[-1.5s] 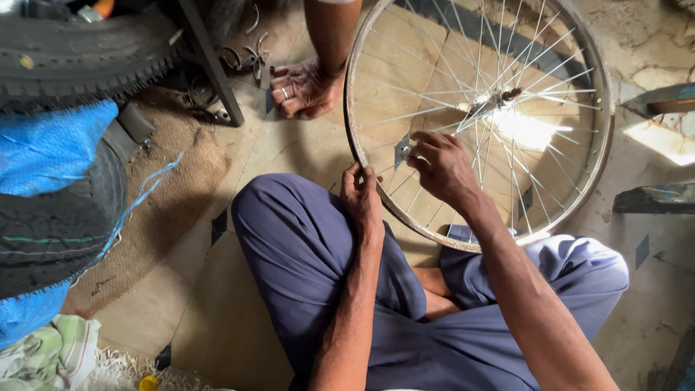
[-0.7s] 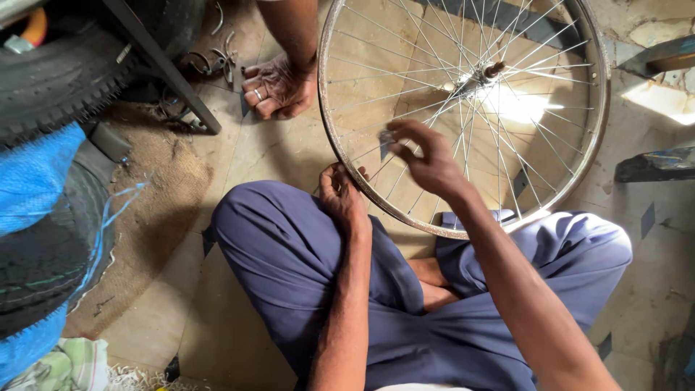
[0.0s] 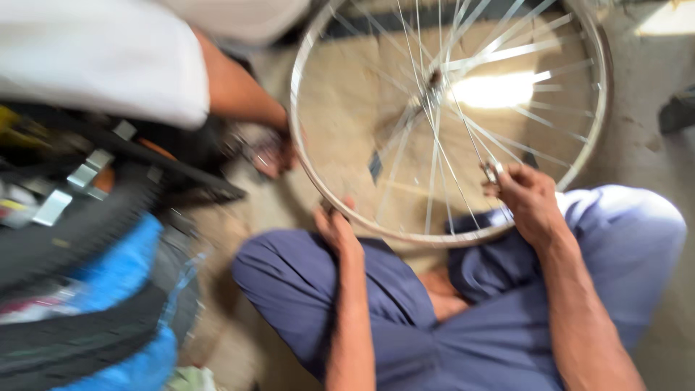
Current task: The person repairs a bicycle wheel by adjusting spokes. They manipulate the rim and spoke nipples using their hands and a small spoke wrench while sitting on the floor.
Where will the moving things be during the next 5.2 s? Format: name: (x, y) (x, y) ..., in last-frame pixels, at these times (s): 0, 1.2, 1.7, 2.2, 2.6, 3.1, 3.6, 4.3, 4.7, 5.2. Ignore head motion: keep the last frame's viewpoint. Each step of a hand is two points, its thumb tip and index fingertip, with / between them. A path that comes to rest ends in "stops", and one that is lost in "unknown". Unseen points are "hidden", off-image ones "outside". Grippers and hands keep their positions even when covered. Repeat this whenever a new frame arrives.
spoked metal bicycle wheel: (443, 96) (433, 134) (434, 133) (440, 124) (443, 127) (444, 128) (445, 127) (436, 128) (436, 128) (443, 125)
small ring-shaped spoke wrench: (492, 173) (494, 197) stops
left hand: (337, 204)/(331, 198) (333, 223)/(328, 218) (327, 221)/(328, 218) (329, 220)/(331, 217) (333, 221)/(331, 217) (334, 223)/(335, 219) (342, 222)/(334, 216) (338, 226)/(332, 217) (335, 224)/(332, 217) (332, 220)/(333, 216)
right hand: (502, 174)/(493, 174) (503, 199)/(494, 198) (500, 199)/(493, 196) (504, 195)/(497, 194) stops

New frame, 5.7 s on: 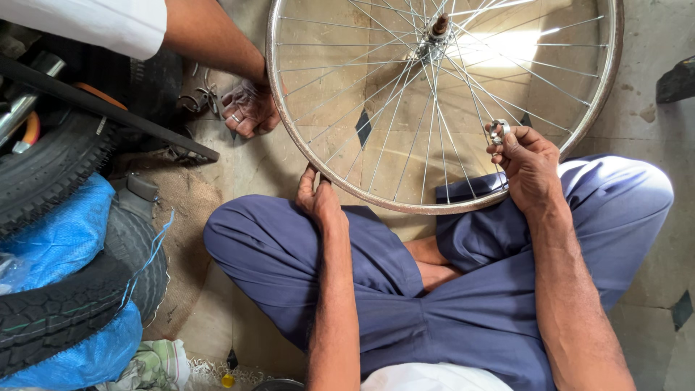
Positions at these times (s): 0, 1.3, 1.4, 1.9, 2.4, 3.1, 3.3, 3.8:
spoked metal bicycle wheel: (440, 46) (436, 60) (436, 61) (443, 50) (446, 37) (429, 35) (410, 52) (408, 58)
small ring-shaped spoke wrench: (498, 133) (496, 135) (494, 136) (505, 136) (503, 130) (354, 154) (335, 164) (337, 150)
left hand: (326, 171)/(318, 162) (325, 169)/(322, 164) (330, 170)/(324, 162) (328, 163)/(334, 165) (331, 166)/(328, 157) (364, 179)/(351, 176) (357, 174)/(343, 171) (343, 167)/(333, 164)
right hand: (508, 134)/(503, 134) (507, 139)/(500, 139) (507, 140)/(498, 138) (509, 139)/(503, 138) (512, 133)/(507, 131) (366, 162)/(360, 157) (347, 168)/(340, 165) (339, 149)/(336, 144)

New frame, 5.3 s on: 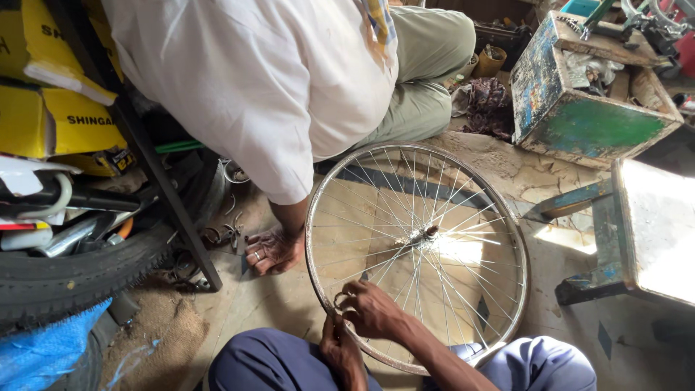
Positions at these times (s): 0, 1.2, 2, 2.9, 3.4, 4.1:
right hand: (348, 313)/(343, 305) (351, 305)/(350, 300) (351, 316)/(343, 302) (345, 293)/(343, 283) (345, 311)/(337, 293) (343, 303)/(345, 294)

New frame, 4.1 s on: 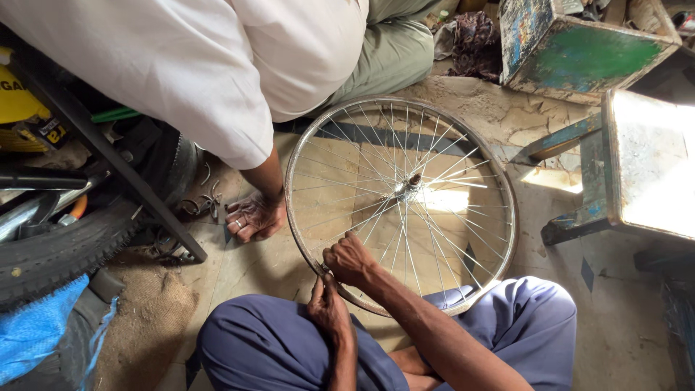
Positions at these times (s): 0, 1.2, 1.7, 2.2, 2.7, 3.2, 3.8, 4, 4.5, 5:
spoked metal bicycle wheel: (402, 200) (393, 195) (394, 193) (396, 194) (395, 189) (393, 192) (397, 198) (398, 199) (390, 192) (386, 190)
small ring-shaped spoke wrench: (327, 270) (325, 264) (323, 261) (325, 267) (324, 260) (323, 258) (323, 257) (324, 265) (321, 262) (313, 261)
left hand: (327, 275)/(325, 270) (323, 276)/(320, 269) (324, 276)/(321, 269) (322, 278)/(319, 271) (326, 277)/(320, 265) (323, 275)/(320, 266) (322, 274)/(318, 267) (322, 273)/(319, 265) (320, 276)/(313, 269) (315, 272)/(310, 266)
right hand: (332, 265)/(333, 256) (326, 268)/(332, 259) (328, 261)/(326, 256) (329, 262)/(328, 252) (327, 276)/(332, 258) (334, 266)/(331, 261) (330, 260)/(329, 258) (330, 257)/(322, 243) (330, 271)/(319, 257) (317, 263)/(316, 254)

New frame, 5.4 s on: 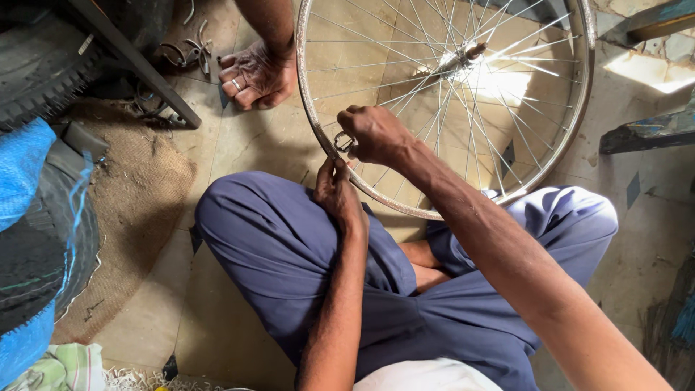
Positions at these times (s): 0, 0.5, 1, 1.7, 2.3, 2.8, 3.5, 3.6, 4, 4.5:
spoked metal bicycle wheel: (451, 65) (453, 69) (456, 66) (460, 66) (466, 63) (462, 64) (455, 65) (456, 67) (460, 69) (462, 66)
small ring-shaped spoke wrench: (344, 142) (346, 150) (349, 143) (339, 146) (348, 149) (350, 156) (344, 151) (344, 151) (351, 149) hidden
left hand: (341, 161)/(340, 154) (345, 162)/(341, 155) (349, 162)/(345, 152) (347, 163)/(341, 149) (348, 163)/(343, 151) (348, 166)/(342, 152) (349, 167)/(346, 154) (349, 167)/(346, 154) (348, 168)/(342, 156) (352, 172)/(344, 152)
right hand: (353, 144)/(347, 130) (358, 140)/(348, 127) (352, 157)/(347, 142) (346, 148)/(349, 146) (356, 155)/(363, 146) (350, 160)/(353, 148) (356, 151)/(355, 146) (355, 156)/(354, 146) (360, 159)/(361, 158) (348, 158)/(357, 150)

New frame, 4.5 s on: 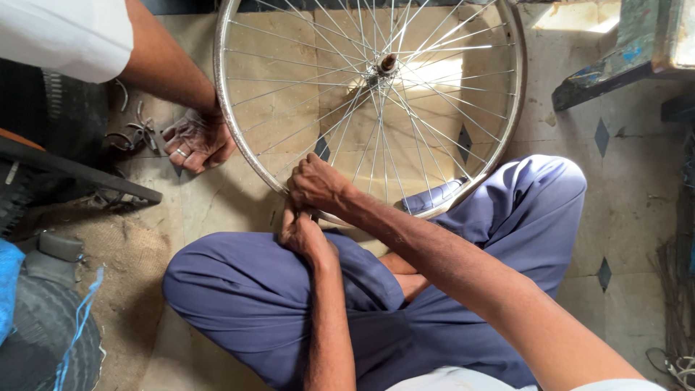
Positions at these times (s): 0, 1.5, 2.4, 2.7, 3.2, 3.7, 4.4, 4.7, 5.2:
small ring-shaped spoke wrench: hidden hidden (297, 183) (293, 181) (294, 182) (292, 181) (295, 163) (316, 163) (299, 167)
left hand: (306, 207)/(293, 190) (301, 212)/(296, 205) (304, 204)/(295, 196) (308, 195)/(296, 191) (307, 196)/(297, 190) (308, 196)/(295, 190) (305, 193)/(296, 187) (284, 185)/(275, 179) (274, 185)/(267, 174)
right hand: (300, 194)/(306, 184) (298, 199)/(292, 188) (309, 194)/(301, 179) (300, 191)/(300, 179) (304, 194)/(299, 181) (299, 192)/(296, 178) (308, 175)/(299, 162) (328, 170)/(323, 161) (308, 175)/(310, 169)

